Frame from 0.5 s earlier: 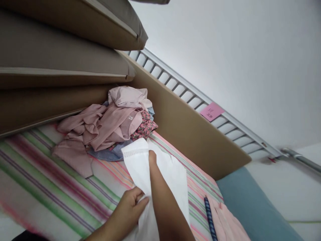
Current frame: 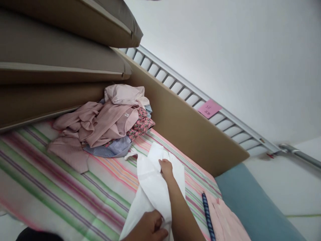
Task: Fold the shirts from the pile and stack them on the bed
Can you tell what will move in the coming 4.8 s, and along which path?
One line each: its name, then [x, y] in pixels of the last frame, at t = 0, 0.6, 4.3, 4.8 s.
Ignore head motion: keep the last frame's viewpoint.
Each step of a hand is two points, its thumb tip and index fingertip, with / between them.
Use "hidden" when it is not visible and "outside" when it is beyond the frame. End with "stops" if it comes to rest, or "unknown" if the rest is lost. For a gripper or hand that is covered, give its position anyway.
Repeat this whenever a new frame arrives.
white shirt: [154, 191] [155, 210] [153, 203] [157, 236]
left hand: [163, 234]/[158, 228] outside outside outside
right hand: [159, 157]/[160, 159] [149, 166]/[153, 161] [158, 155]/[160, 152] [178, 205]/[178, 197]

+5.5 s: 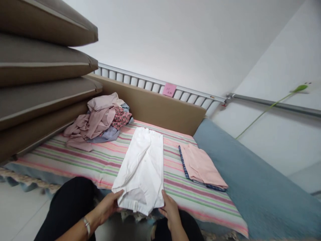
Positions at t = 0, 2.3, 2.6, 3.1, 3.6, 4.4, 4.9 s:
white shirt: [143, 171] [145, 160] [145, 158] [143, 169] [143, 179] [142, 175] [142, 176]
left hand: [125, 189]/[126, 192] [144, 128]/[142, 128] [141, 130]/[140, 130] [137, 139]/[139, 138] [145, 153]/[147, 147] [117, 196]/[115, 195] [120, 188]/[122, 193]
right hand: [161, 189]/[161, 194] [161, 135]/[162, 135] [166, 139]/[165, 139] [163, 148]/[160, 146] [148, 154]/[148, 148] [168, 205]/[157, 188] [168, 205]/[155, 190]

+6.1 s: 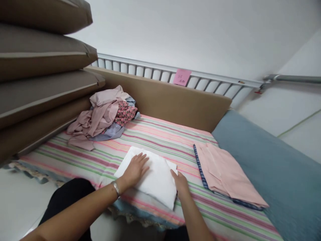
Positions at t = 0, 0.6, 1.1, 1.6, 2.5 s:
left hand: [148, 167]/[149, 158] [149, 179]/[151, 165] [139, 171]/[139, 159] [135, 179]/[138, 166] [131, 186]/[134, 170]
right hand: [171, 169]/[170, 173] [173, 169]/[175, 168] [155, 187]/[162, 175] [159, 184]/[165, 174] [128, 149]/[132, 151]

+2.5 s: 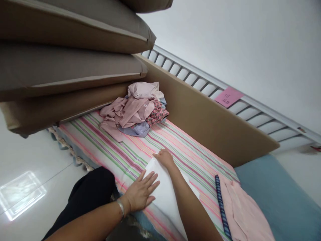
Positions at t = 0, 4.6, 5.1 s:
white shirt: [168, 191] hidden [245, 217]
left hand: [154, 197]/[161, 182] [142, 182]/[142, 175] [140, 181]/[140, 173]

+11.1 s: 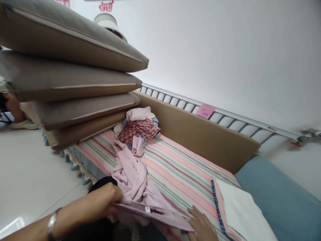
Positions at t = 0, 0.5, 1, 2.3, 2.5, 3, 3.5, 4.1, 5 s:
pink striped shirt: [138, 187] [128, 197] [199, 222] [161, 189] [162, 187] [153, 184] [159, 190] stops
left hand: [119, 214]/[120, 217] [94, 164]/[103, 163] [156, 134]/[155, 136] [139, 157]/[137, 160] [144, 155]/[142, 157] [120, 155]/[117, 157] [120, 170]/[119, 165] [133, 208]/[129, 199] [126, 193]/[129, 203]

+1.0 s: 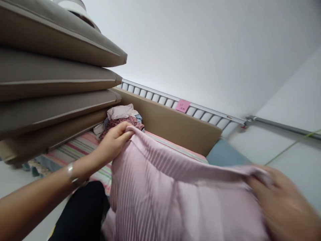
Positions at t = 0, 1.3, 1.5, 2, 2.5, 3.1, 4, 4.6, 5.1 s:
pink striped shirt: [176, 204] [148, 183] [149, 181] [139, 180] [145, 184] [143, 184] [142, 185] [144, 188] [145, 185]
left hand: [135, 132]/[134, 134] [124, 157]/[122, 160] [129, 154]/[127, 156] [102, 158]/[99, 161] [104, 174]/[102, 169] [120, 208]/[116, 200] [111, 196]/[116, 204] [108, 205]/[112, 194] [114, 201]/[117, 200]
right hand: [233, 171]/[230, 167] [187, 223]/[185, 221] [187, 215]/[185, 216] [181, 195]/[185, 197] [185, 218]/[186, 217] [151, 224]/[152, 223] [152, 222]/[158, 213] [163, 227]/[169, 221] [167, 223]/[172, 215]

